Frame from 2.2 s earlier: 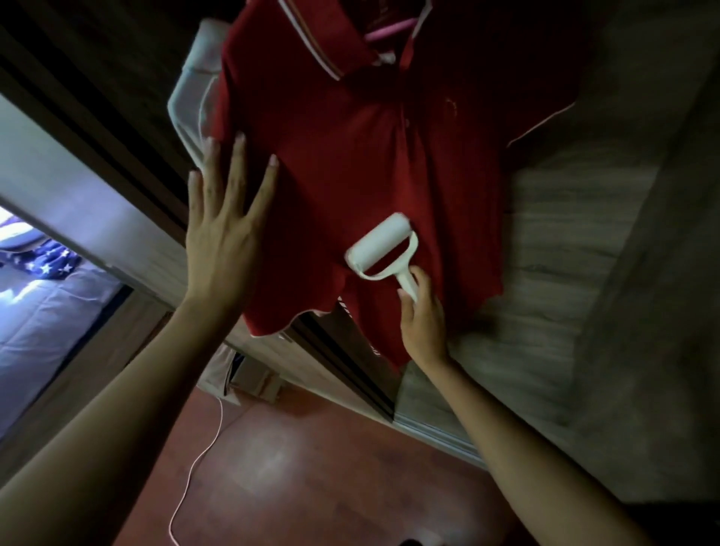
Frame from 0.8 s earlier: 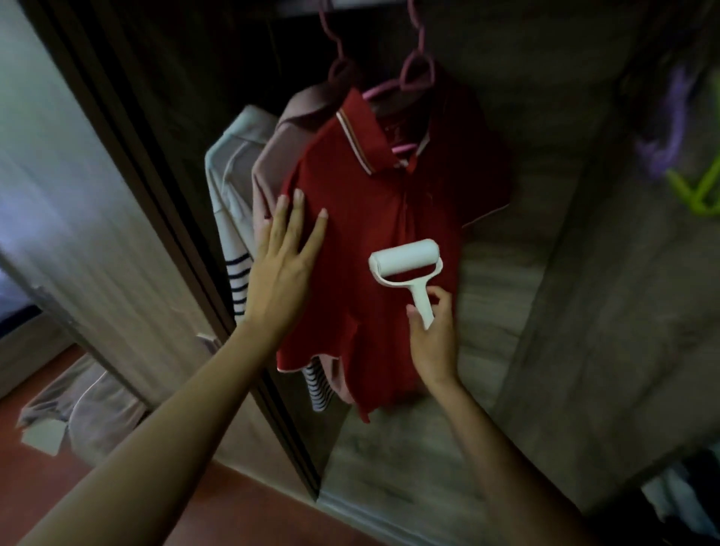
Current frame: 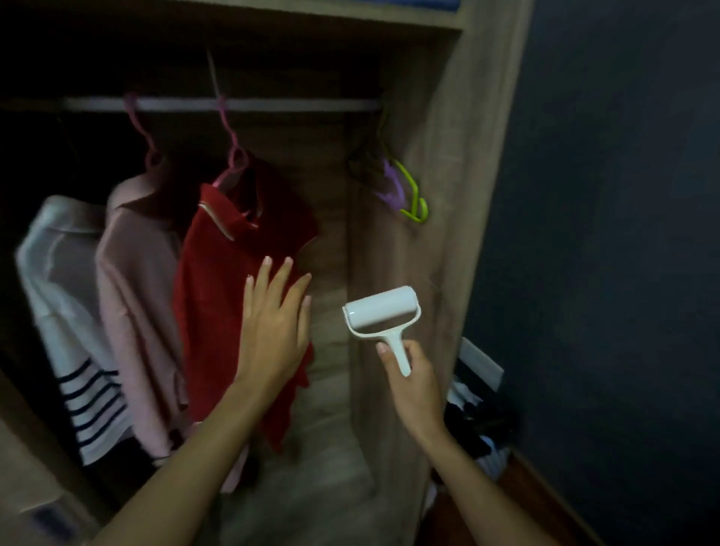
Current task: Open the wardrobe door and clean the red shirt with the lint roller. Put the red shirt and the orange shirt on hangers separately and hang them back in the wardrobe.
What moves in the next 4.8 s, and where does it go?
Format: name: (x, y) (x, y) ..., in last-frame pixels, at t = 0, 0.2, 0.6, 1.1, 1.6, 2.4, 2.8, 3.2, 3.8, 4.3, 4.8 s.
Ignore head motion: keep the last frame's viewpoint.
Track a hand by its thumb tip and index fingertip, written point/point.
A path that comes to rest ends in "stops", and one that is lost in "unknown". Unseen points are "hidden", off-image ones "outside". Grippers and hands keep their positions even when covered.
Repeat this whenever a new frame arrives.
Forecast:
white lint roller: (385, 321) (464, 344) outside outside outside hidden hidden hidden hidden hidden hidden
left hand: (303, 299)/(302, 276) (378, 323)/(378, 303) (617, 422)/(607, 410) outside outside (527, 518)/(474, 460) (270, 296)/(247, 244) outside outside outside outside
right hand: (382, 345)/(388, 360) (466, 372)/(464, 396) outside outside outside outside/(565, 482) (313, 313)/(333, 239) outside outside outside outside

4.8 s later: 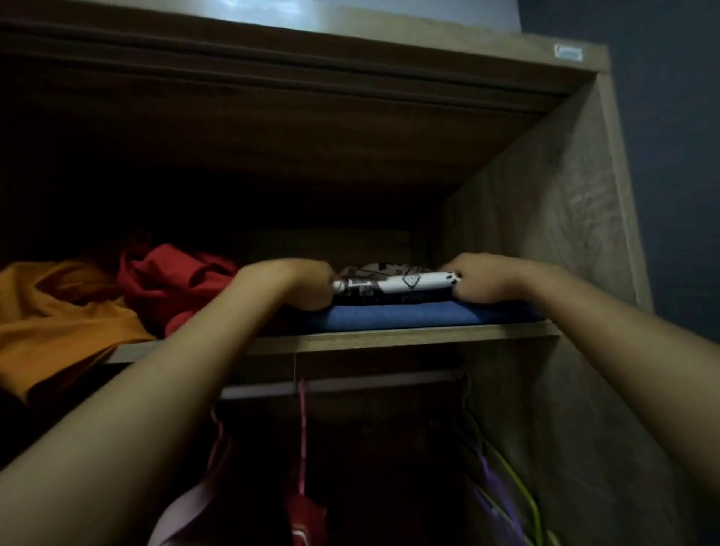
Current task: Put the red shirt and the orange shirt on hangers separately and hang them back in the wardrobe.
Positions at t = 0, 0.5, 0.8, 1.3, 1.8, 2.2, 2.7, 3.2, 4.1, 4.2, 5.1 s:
folded black-and-white patterned garment: (394, 281) (402, 291) (395, 290) (433, 305) stops
red collared shirt with yellow trim: (174, 284) (174, 284) (174, 284) (143, 293) (114, 267) (198, 187) outside hidden hidden hidden hidden
orange shirt: (62, 321) (62, 321) (62, 321) (86, 338) (111, 343) (107, 326) (86, 314) stops
left hand: (326, 300)/(329, 305) (357, 291)/(354, 310) (356, 291)/(354, 299) (139, 258)/(145, 222) (107, 320)/(121, 283) (118, 263)/(117, 232) outside/(228, 384) outside outside outside unknown
right hand: (452, 291)/(442, 297) (443, 277)/(445, 297) (442, 281)/(447, 299) (177, 285)/(188, 198) (188, 281)/(185, 232) (275, 162)/(336, 119) (314, 389)/(297, 376) outside outside outside outside

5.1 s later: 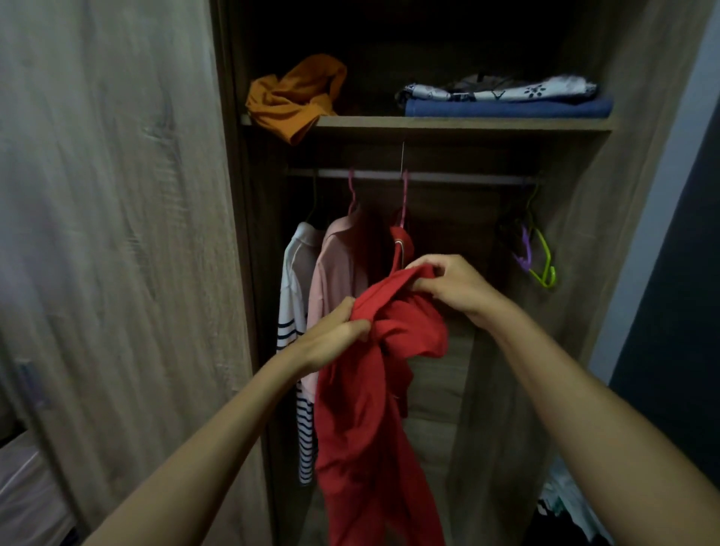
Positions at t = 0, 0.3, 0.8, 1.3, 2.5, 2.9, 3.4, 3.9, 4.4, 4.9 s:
red collared shirt with yellow trim: (371, 405) (364, 394) (371, 402) (358, 409) (362, 394) (358, 382) (385, 305) (414, 284) (402, 284) (358, 334)
purple plastic hanger: (524, 250) (524, 250) (524, 250) (524, 250) (524, 250) (524, 250) (502, 245) (483, 241) (477, 237) (415, 245)
left hand: (377, 326)/(370, 321) (374, 320)/(373, 318) (381, 305)/(370, 242) (373, 270)/(354, 292) (321, 301)/(313, 295) (351, 257)/(338, 276) (415, 229)/(408, 229) (428, 207)/(420, 211) (411, 203)/(406, 208) (361, 224)/(359, 232)
right hand: (407, 287)/(400, 273) (404, 264)/(395, 251) (386, 280)/(375, 263) (377, 355)/(374, 332) (425, 281)/(412, 282) (445, 286)/(434, 289) (505, 231)/(512, 215) (488, 212)/(489, 214) (477, 190)/(472, 194) (430, 192)/(428, 221)

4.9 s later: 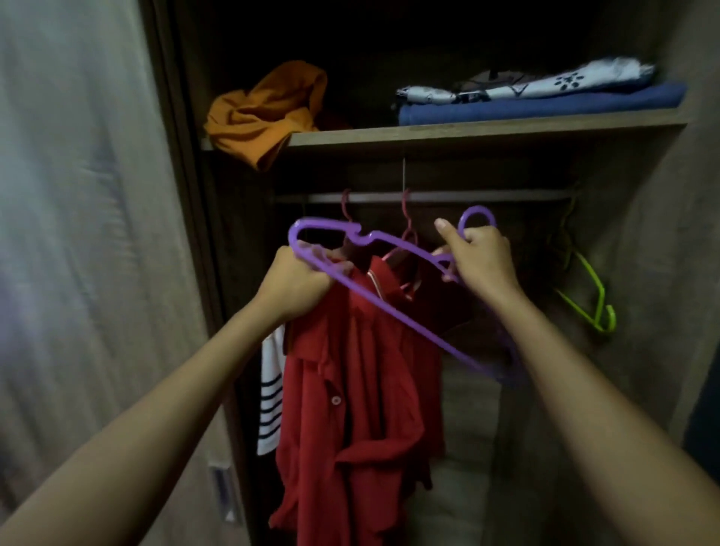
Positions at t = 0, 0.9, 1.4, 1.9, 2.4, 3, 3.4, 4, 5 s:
red polo shirt with white trim: (416, 326) (416, 326) (416, 326) (416, 326) (416, 326) (416, 326) (416, 326) (392, 379) (396, 370)
red collared shirt with yellow trim: (349, 417) (298, 484) (300, 477) (328, 463) (336, 458) (341, 453) (414, 449) (484, 389) (472, 374)
purple plastic hanger: (422, 287) (322, 385) (297, 352) (290, 362) (310, 340) (303, 318) (447, 300) (496, 246) (480, 202)
left hand: (349, 267)/(347, 276) (176, 311)/(178, 334) (229, 304)/(254, 319) (265, 377)/(250, 374) (225, 358)/(200, 365) (249, 350)/(231, 364) (379, 367)/(389, 359) (411, 276)/(396, 234) (409, 291)/(406, 241)
right hand: (438, 219)/(438, 256) (355, 320)/(360, 351) (297, 277)/(315, 283) (246, 309)/(267, 296) (400, 373)/(399, 347) (425, 337)/(411, 302) (362, 320)/(378, 336) (491, 305)/(480, 286) (470, 271)/(482, 237)

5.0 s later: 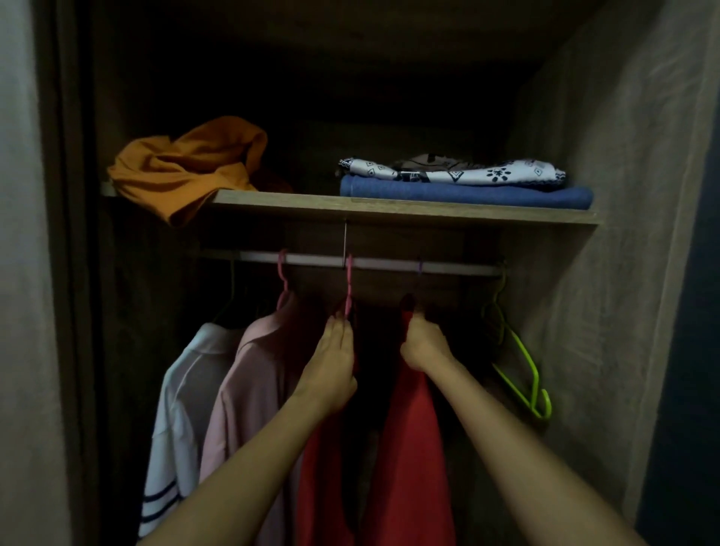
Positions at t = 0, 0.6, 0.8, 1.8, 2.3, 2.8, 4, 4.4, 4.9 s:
red polo shirt with white trim: (323, 473) (313, 385) stops
red collared shirt with yellow trim: (411, 450) (416, 379) stops
orange shirt: (188, 168) (188, 168) (211, 162) outside outside outside outside outside outside
left hand: (345, 368)/(344, 311) (217, 196)/(215, 138) (195, 165)/(175, 142) (14, 540)/(62, 443) outside (217, 463)/(215, 486) (251, 442)/(269, 430) (216, 447)/(272, 419) (322, 373)/(335, 370)
right hand: (409, 345)/(421, 309) (257, 165)/(254, 105) (235, 161)/(240, 104) (87, 492)/(103, 471) (263, 545)/(265, 540) outside/(262, 412) (273, 501)/(268, 446) (335, 415)/(314, 423) (422, 398)/(412, 392)

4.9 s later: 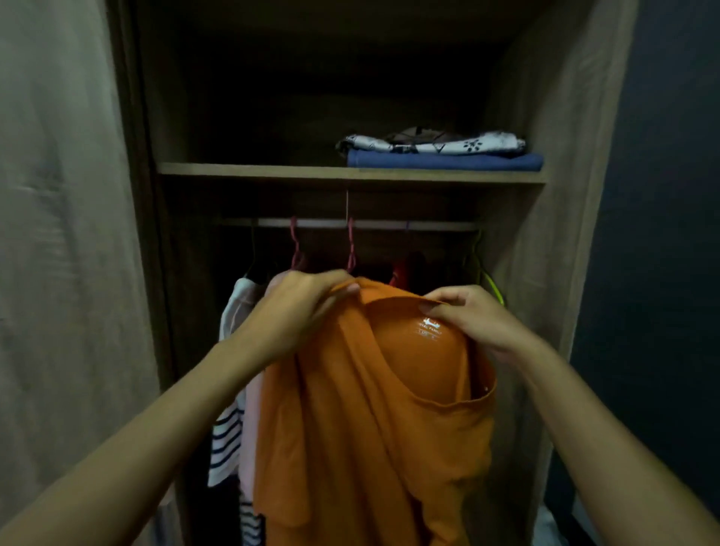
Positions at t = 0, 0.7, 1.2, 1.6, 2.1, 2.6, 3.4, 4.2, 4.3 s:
orange shirt: (371, 422) (358, 358) (358, 313) (350, 323) (321, 354) (295, 404) (257, 435) (259, 429) (269, 427)
lime green plastic hanger: (489, 281) (489, 281) (445, 279) (441, 282) (417, 274) (387, 298) (347, 299) (330, 333) (343, 338)
left hand: (355, 287)/(359, 290) (368, 229)/(368, 231) (376, 244)/(382, 251) (356, 265)/(360, 267) (339, 270)/(343, 270) (299, 275)/(300, 283) (284, 284)/(297, 289) (179, 265)/(192, 265) (168, 268)/(181, 264)
right hand: (418, 310)/(411, 306) (453, 268)/(463, 258) (444, 264)/(451, 271) (440, 249)/(443, 252) (439, 232)/(432, 239) (424, 270)/(414, 283) (384, 324)/(381, 318) (382, 334)/(374, 348) (386, 328)/(383, 344)

